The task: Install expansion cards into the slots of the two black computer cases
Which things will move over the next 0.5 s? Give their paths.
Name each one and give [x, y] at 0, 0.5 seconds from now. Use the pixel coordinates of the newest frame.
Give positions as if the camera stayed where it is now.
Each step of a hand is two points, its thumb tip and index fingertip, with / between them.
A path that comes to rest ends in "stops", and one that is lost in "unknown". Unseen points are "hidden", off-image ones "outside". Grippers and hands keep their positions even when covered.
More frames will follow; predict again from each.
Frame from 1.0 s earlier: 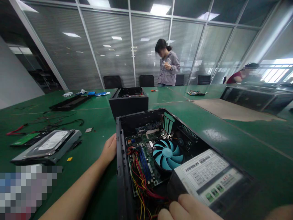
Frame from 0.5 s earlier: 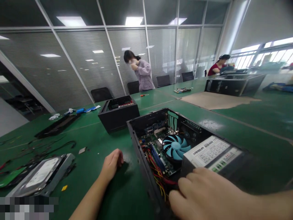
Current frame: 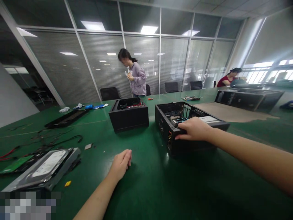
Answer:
black computer case with light blue fan: [189, 127] [176, 115]
right hand: [177, 138]/[184, 130] [164, 110]/[166, 100]

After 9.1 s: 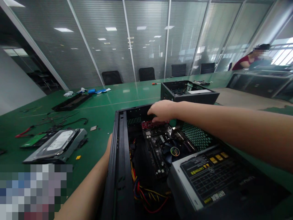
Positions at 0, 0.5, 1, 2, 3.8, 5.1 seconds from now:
black computer case with light blue fan: [188, 95] [188, 95] [188, 95] [180, 99] [187, 150] [187, 159]
black computer case with dark fan: hidden [164, 166] [140, 123] [135, 97] stops
blue expansion card: hidden hidden hidden hidden [176, 117] [162, 123]
red expansion card: [154, 125] [137, 91] [137, 91] [137, 91] [137, 91] hidden
right hand: [154, 122]/[150, 116] [190, 209]/[159, 193] [140, 133]/[137, 118] [172, 94]/[179, 97] [180, 197]/[168, 172] [162, 120]/[160, 119]

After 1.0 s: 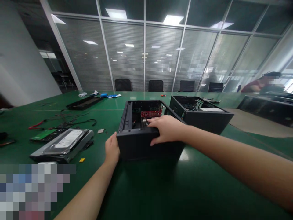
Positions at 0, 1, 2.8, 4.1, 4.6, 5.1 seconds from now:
black computer case with light blue fan: [201, 114] [194, 115] [209, 174] [204, 184] stops
black computer case with dark fan: [150, 133] [147, 106] stops
blue expansion card: hidden hidden [202, 135] [174, 136] [173, 135] [170, 139]
right hand: [151, 144]/[149, 128] [184, 108]/[190, 112] outside/[194, 198] [172, 133]/[170, 132] [173, 133]/[172, 131] [166, 134]/[164, 135]

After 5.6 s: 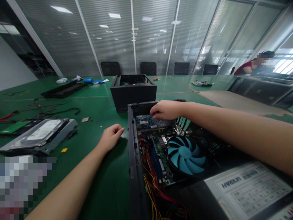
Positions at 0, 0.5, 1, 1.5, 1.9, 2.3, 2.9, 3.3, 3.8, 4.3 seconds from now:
black computer case with light blue fan: [188, 162] [188, 162] [188, 162] [188, 162] [188, 162] [188, 162] [188, 162] [188, 162] [193, 164] [198, 167]
blue expansion card: [153, 122] [157, 117] [157, 118] [157, 119] [157, 120] [159, 120] [158, 120] [158, 120] [162, 118] [162, 118]
right hand: [154, 118]/[154, 118] [162, 116]/[160, 113] [162, 117]/[159, 115] [162, 117]/[160, 115] [163, 117]/[160, 117] [163, 116]/[161, 115] [162, 115]/[161, 116] [162, 122]/[161, 115] unknown

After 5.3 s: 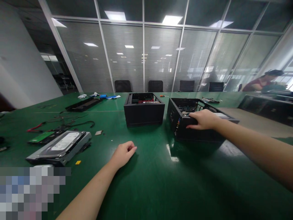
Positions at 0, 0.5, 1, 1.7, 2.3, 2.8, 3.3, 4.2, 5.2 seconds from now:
black computer case with light blue fan: [199, 120] [192, 113] [194, 109] stops
black computer case with dark fan: [144, 109] [144, 109] [142, 110] [144, 120] [159, 145] [177, 174] [178, 171] [176, 169] [176, 169]
red expansion card: [146, 102] [146, 102] [146, 102] [146, 102] [146, 102] [161, 135] [160, 135] [155, 131] [161, 136]
left hand: [136, 148]/[133, 152] [136, 149]/[134, 153] [136, 149]/[134, 152] [109, 136]/[114, 141] unknown
right hand: [189, 127]/[191, 119] [182, 118]/[185, 110] [147, 111]/[149, 101] [149, 123]/[154, 114] unknown

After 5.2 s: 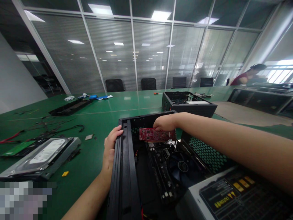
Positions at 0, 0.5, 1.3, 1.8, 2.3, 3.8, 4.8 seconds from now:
black computer case with dark fan: [175, 171] [175, 171] [176, 173] [176, 176] [177, 178] [178, 181] hidden
red expansion card: [157, 135] [157, 136] [158, 137] [152, 131] [153, 130] [157, 132] [157, 132]
right hand: [157, 131]/[159, 133] [156, 131]/[158, 134] [163, 134]/[159, 135] [158, 129]/[155, 129] [161, 127]/[159, 127] [167, 129]/[163, 128] [166, 129]/[163, 128]

